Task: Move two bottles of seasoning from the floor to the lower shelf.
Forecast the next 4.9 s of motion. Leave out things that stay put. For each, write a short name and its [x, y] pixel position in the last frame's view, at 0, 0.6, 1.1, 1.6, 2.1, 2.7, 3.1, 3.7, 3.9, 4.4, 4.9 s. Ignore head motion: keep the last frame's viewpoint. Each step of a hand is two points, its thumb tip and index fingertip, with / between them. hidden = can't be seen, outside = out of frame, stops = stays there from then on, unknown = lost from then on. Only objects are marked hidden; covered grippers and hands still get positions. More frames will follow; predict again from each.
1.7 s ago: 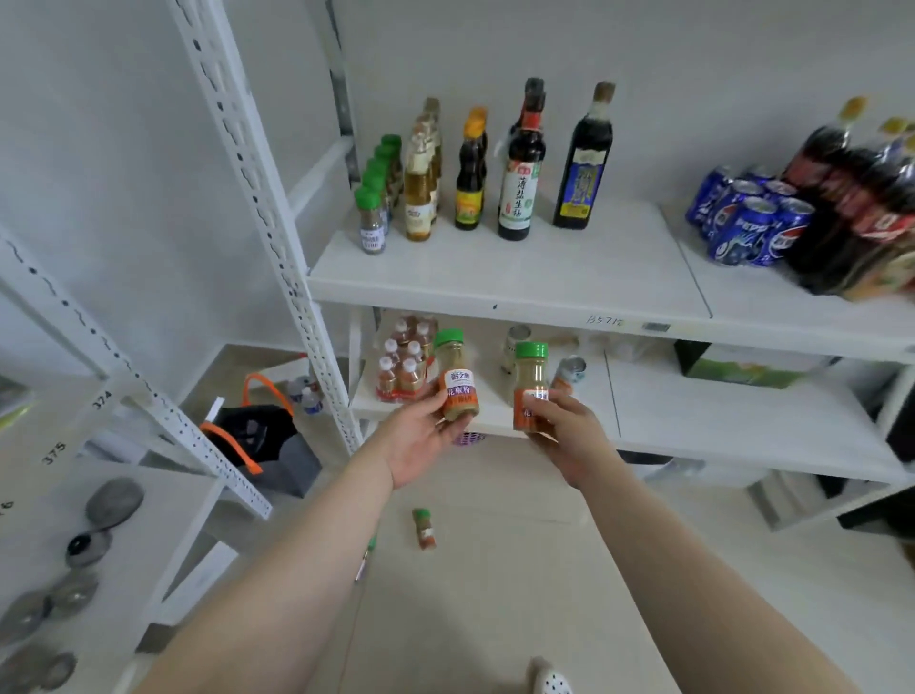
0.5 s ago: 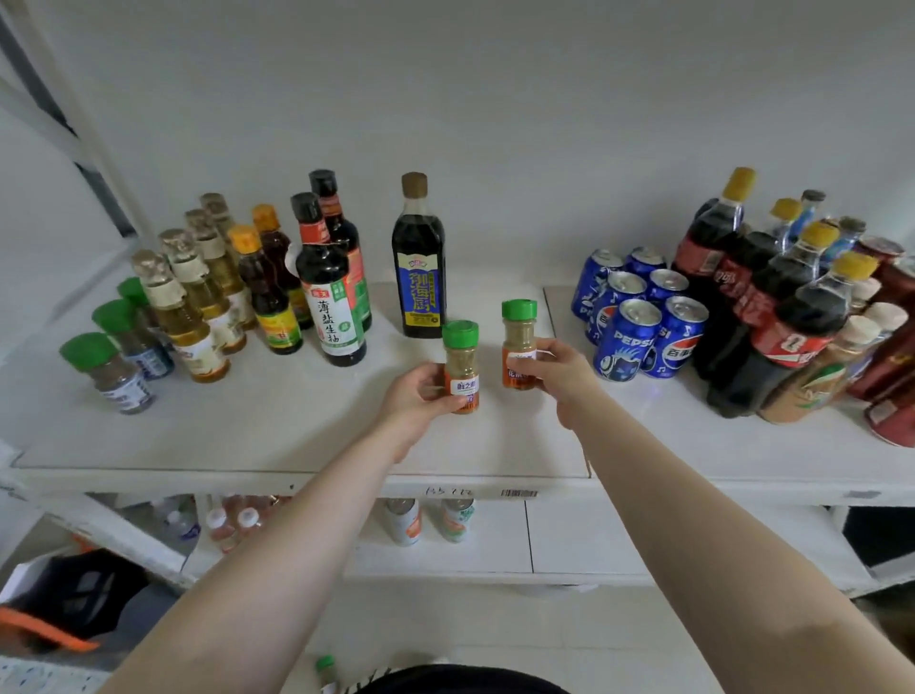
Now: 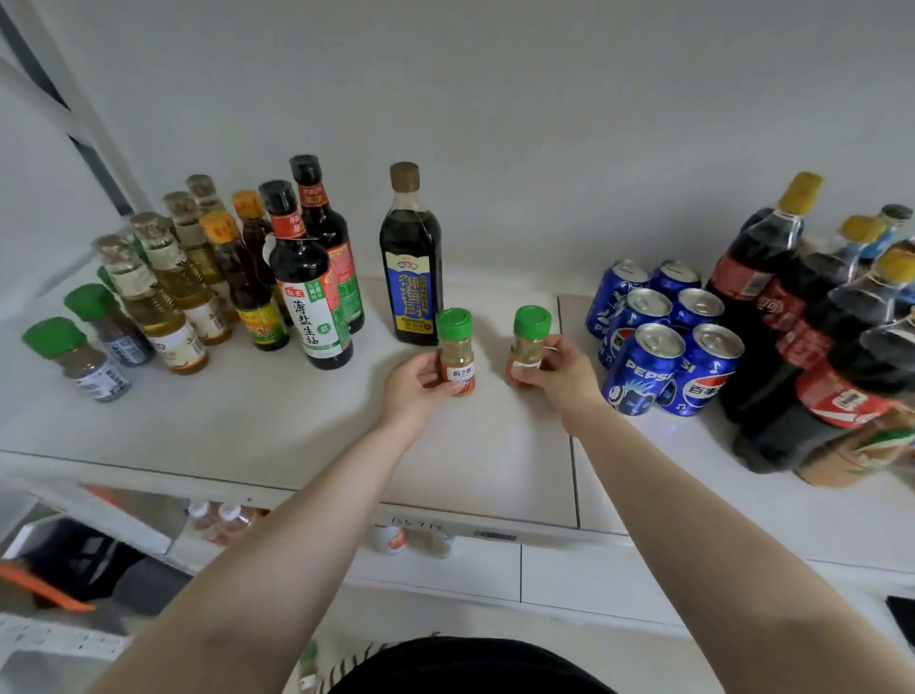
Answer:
green-capped seasoning jar with orange label: [456, 352] [486, 304] [492, 308] [486, 302] [485, 286] stops
green-capped seasoning jar with orange label: [528, 346] [537, 363] [528, 361] [499, 352] [477, 339] stops
left hand: [458, 388]/[446, 358] [488, 337]/[479, 315] [506, 253]/[493, 212] [493, 283]/[495, 271] [495, 276]/[501, 265] [495, 278]/[499, 260] [516, 263]/[525, 246] [413, 489]/[418, 443] [308, 690]/[304, 624] outside outside
right hand: [516, 378]/[532, 349] [524, 392]/[541, 363] [512, 391]/[536, 364] [494, 371]/[499, 351] [465, 351]/[482, 339] [458, 343]/[481, 330] [468, 352]/[500, 333] [448, 506]/[468, 463] [397, 643]/[411, 581] outside outside

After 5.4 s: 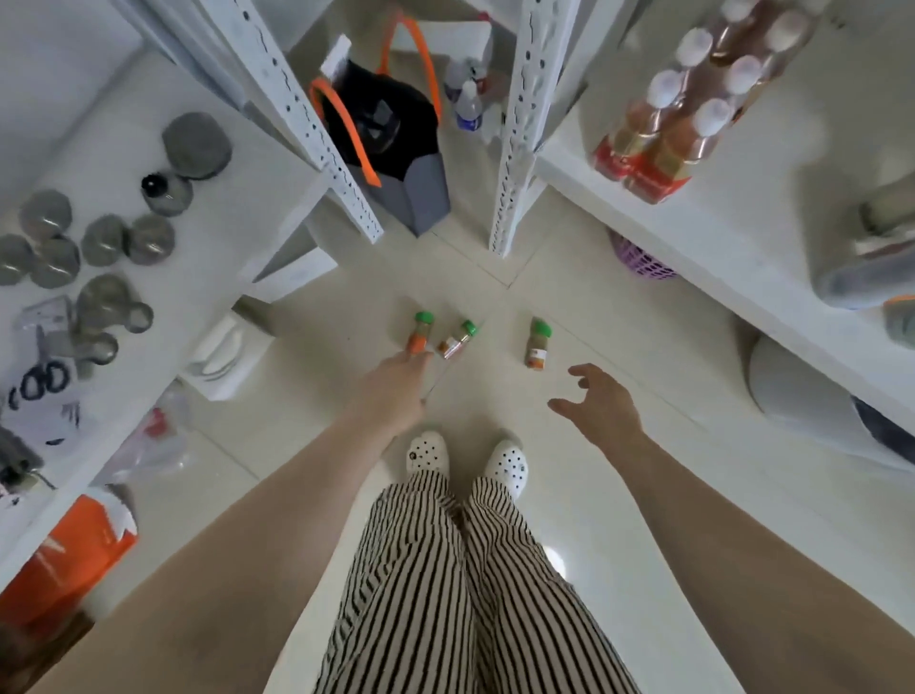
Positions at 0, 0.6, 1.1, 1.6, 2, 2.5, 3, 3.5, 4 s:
green-capped seasoning jar with orange label: [456, 341] [456, 341] [462, 342] [486, 373] [585, 384] outside hidden hidden hidden
green-capped seasoning jar with orange label: [538, 345] [538, 345] [538, 351] [577, 396] [769, 451] outside hidden hidden hidden
left hand: [420, 395]/[432, 348] [460, 349]/[449, 337] [469, 352]/[454, 343] [497, 389]/[482, 375] [586, 423]/[579, 380] outside unknown
right hand: [550, 401]/[571, 369] [525, 358]/[546, 350] [529, 363]/[543, 357] [564, 415]/[579, 404] [745, 502]/[756, 466] outside unknown

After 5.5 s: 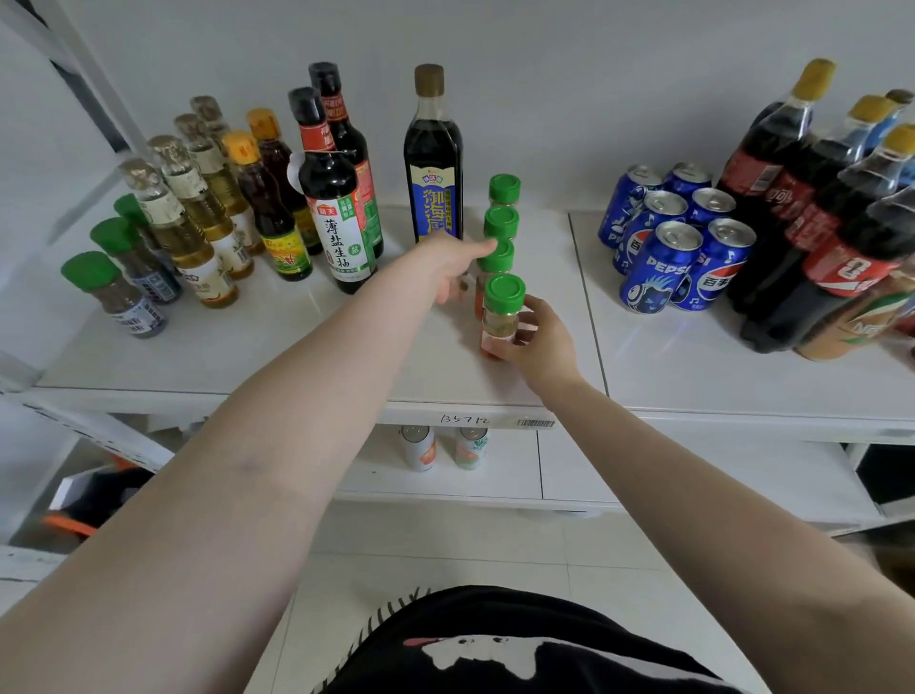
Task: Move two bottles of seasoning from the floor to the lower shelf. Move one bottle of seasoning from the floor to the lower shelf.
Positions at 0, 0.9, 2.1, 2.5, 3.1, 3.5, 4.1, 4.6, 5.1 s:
green-capped seasoning jar with orange label: [500, 315] [498, 294] stops
green-capped seasoning jar with orange label: [228, 650] [228, 650] [228, 650] [228, 650] [228, 650] [228, 650] [222, 653] [94, 646] [125, 589]
left hand: [505, 240]/[475, 254] [455, 253]/[447, 264] outside outside outside/[142, 683] [216, 647]/[206, 634] [225, 639]/[216, 633] [93, 624]/[103, 608] [115, 562]/[156, 507]
right hand: [483, 344]/[516, 301] [499, 362]/[532, 321] outside outside [194, 678]/[214, 658] [227, 666]/[248, 651] [215, 673]/[231, 657] [70, 692]/[89, 676] [110, 640]/[132, 603]

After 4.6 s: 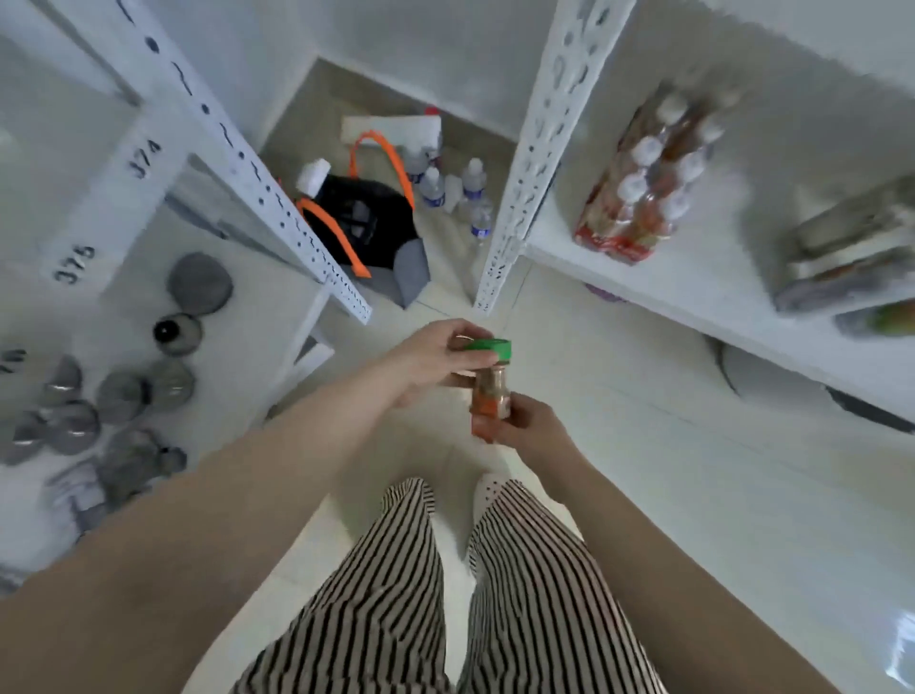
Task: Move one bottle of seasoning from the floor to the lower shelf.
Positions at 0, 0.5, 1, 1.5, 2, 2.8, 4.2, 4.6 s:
green-capped seasoning jar with orange label: [490, 386] outside hidden outside outside outside outside outside
left hand: [494, 363]/[494, 346] outside unknown
right hand: [472, 426]/[476, 413] outside outside outside outside outside outside outside

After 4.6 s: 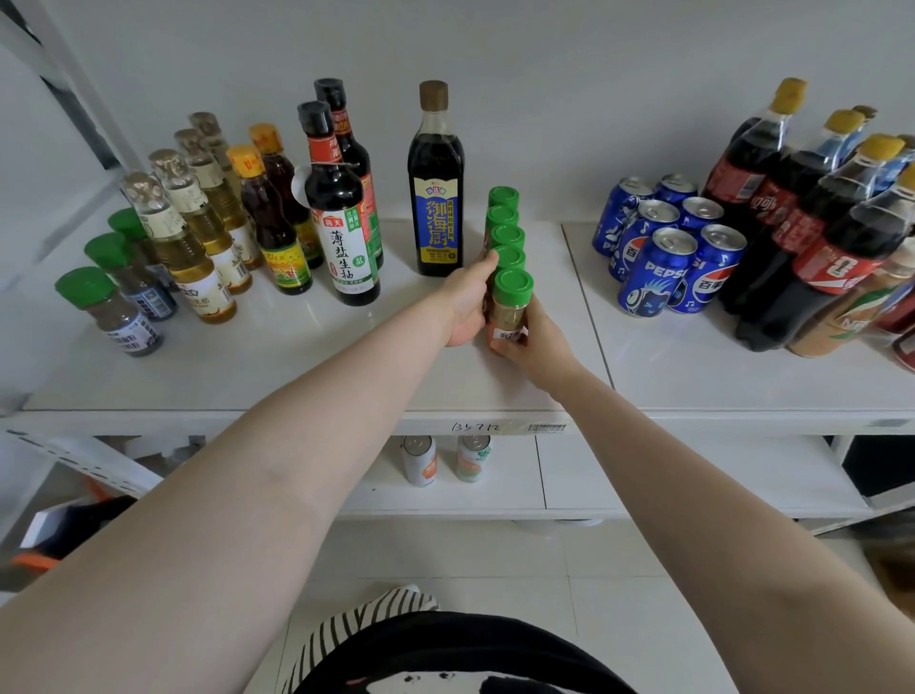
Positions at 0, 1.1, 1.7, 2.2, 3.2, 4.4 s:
left hand: [498, 255]/[511, 267] [489, 222]/[501, 237] [500, 216]/[491, 212] [471, 233]/[463, 239] [432, 172]/[420, 169] [287, 317]/[272, 314]
right hand: [492, 343]/[513, 287] [551, 269]/[551, 239] [520, 218]/[517, 203] [536, 211]/[547, 204] [430, 122]/[434, 114] [356, 187]/[371, 193]

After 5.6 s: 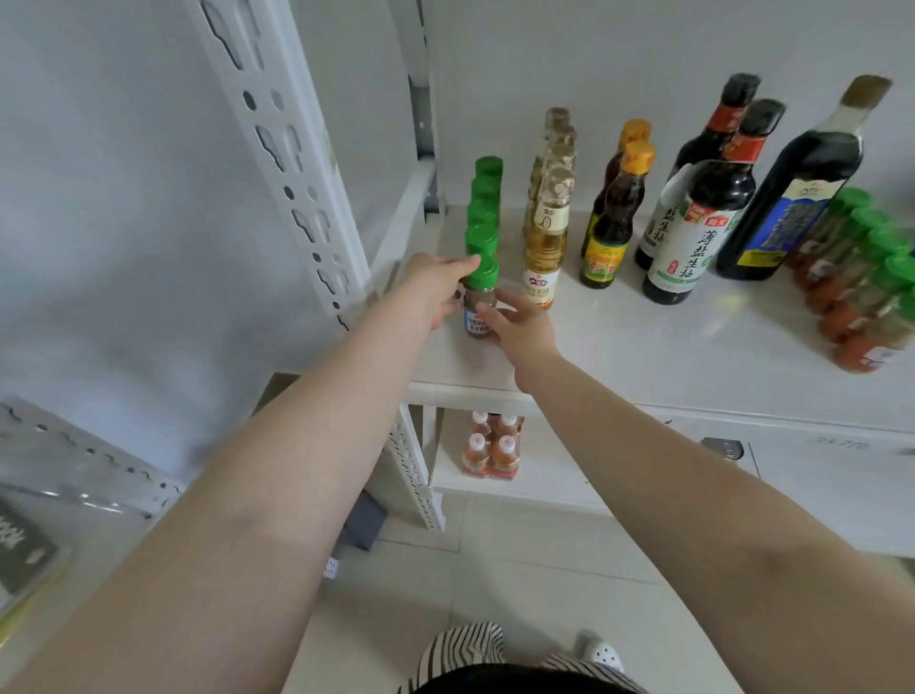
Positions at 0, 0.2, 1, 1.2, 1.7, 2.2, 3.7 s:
left hand: [483, 260]/[468, 267] [482, 258]/[466, 270] [504, 190]/[473, 184] [562, 137]/[528, 160] [568, 156]/[573, 194] [572, 158]/[565, 195] [571, 159]/[543, 187]
right hand: [471, 304]/[490, 295] [474, 298]/[488, 294] [544, 287]/[569, 281] [543, 251]/[585, 238] [542, 254]/[556, 228] [557, 256]/[555, 242] [560, 257]/[574, 237]

